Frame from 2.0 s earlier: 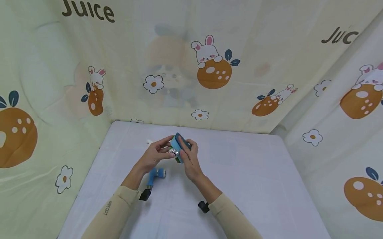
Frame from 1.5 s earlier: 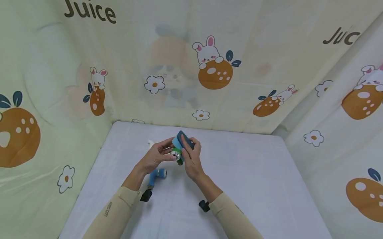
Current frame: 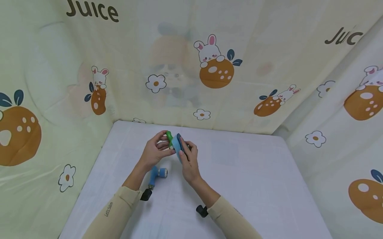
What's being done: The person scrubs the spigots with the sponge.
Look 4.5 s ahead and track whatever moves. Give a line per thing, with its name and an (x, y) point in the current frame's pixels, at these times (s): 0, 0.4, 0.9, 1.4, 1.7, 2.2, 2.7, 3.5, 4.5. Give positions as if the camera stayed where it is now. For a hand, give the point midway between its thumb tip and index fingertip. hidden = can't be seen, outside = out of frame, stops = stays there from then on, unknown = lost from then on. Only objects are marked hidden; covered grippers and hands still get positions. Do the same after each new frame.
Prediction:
green spigot: (170, 140) (171, 141) (177, 147) (179, 148) (181, 150) (179, 148) (168, 137) (164, 136) (169, 140)
blue sponge: (178, 146) (179, 145) (182, 143) (182, 142) (184, 146) (185, 145) (183, 144) (175, 142) (180, 142)
left hand: (179, 140) (180, 141) (185, 145) (186, 146) (187, 149) (185, 145) (174, 135) (171, 135) (175, 139)
right hand: (187, 143) (187, 143) (191, 140) (190, 141) (190, 143) (196, 141) (192, 143) (182, 144) (183, 143)

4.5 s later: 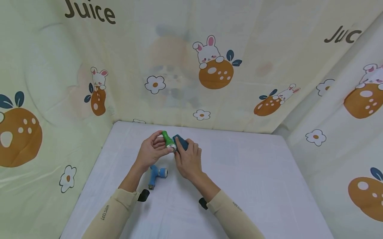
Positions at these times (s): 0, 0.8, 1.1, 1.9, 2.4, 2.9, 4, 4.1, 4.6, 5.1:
blue sponge: (180, 143) (186, 144) (179, 145) (180, 147) (181, 145) (183, 144) (183, 141) (183, 141) (182, 143) (189, 139)
right hand: (182, 143) (193, 142) (186, 146) (182, 148) (182, 147) (186, 145) (188, 139) (188, 138) (189, 140) (197, 134)

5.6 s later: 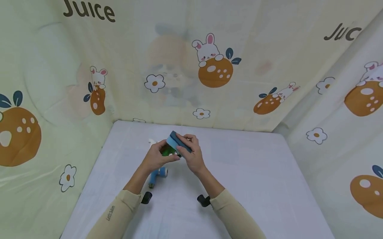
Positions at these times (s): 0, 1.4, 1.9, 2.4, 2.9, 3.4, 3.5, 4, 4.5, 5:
green spigot: (168, 151) (177, 150) (167, 142) (170, 151) (169, 152) (176, 153) (177, 154) (168, 150) (159, 142) (160, 147)
blue sponge: (178, 142) (186, 136) (181, 142) (180, 142) (179, 144) (183, 141) (184, 141) (185, 144) (175, 150) (174, 149)
left hand: (184, 148) (186, 152) (181, 141) (182, 149) (181, 148) (186, 150) (186, 151) (178, 148) (171, 138) (170, 139)
right hand: (184, 140) (193, 133) (189, 141) (188, 141) (185, 142) (191, 138) (192, 138) (192, 140) (180, 150) (179, 149)

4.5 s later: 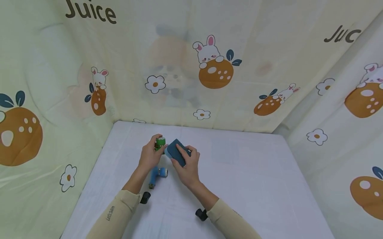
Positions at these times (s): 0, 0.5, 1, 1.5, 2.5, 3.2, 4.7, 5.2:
green spigot: (160, 143) (160, 148) (165, 150) (169, 149) (174, 152) (172, 151) (169, 152) (167, 155)
blue sponge: (176, 151) (175, 151) (178, 148) (183, 145) (182, 150) (192, 141) (179, 146) (177, 147)
left hand: (172, 139) (171, 140) (174, 141) (178, 144) (185, 151) (178, 142) stops
right hand: (181, 151) (179, 150) (182, 148) (187, 145) (190, 149) (198, 139) (186, 147) (184, 148)

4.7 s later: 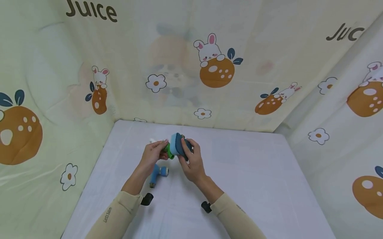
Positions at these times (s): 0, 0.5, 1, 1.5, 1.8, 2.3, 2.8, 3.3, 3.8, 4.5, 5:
green spigot: (169, 151) (167, 155) (172, 155) (172, 152) (171, 154) (172, 157) (172, 155) (174, 155) (173, 150) (172, 144) (166, 141)
blue sponge: (180, 145) (178, 146) (181, 145) (187, 141) (186, 144) (185, 149) (184, 153) (184, 162) (185, 158) (180, 157) (178, 150)
left hand: (176, 143) (176, 142) (178, 145) (179, 146) (177, 148) (178, 148) (182, 148) (184, 153) (184, 147) (180, 140) (175, 139)
right hand: (187, 146) (185, 148) (187, 147) (193, 142) (191, 143) (191, 149) (190, 150) (188, 156) (187, 152) (184, 149) (181, 148)

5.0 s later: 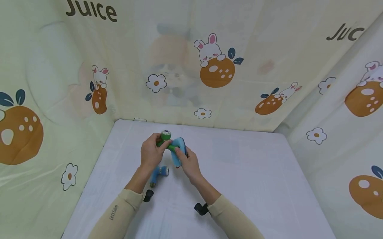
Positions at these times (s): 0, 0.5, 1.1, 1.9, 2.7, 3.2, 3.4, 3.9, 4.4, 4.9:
green spigot: (166, 141) (170, 142) (171, 146) (170, 151) (175, 153) (169, 147) (167, 147) (169, 153) (171, 154) (178, 158)
blue sponge: (179, 150) (182, 142) (178, 142) (181, 143) (184, 141) (186, 143) (183, 146) (184, 145) (185, 144) (190, 143)
left hand: (175, 139) (179, 140) (179, 139) (183, 145) (187, 150) (180, 143) (175, 139) (179, 144) (182, 147) (187, 153)
right hand: (182, 147) (186, 141) (189, 139) (187, 139) (192, 137) (191, 140) (186, 144) (187, 143) (189, 141) (195, 140)

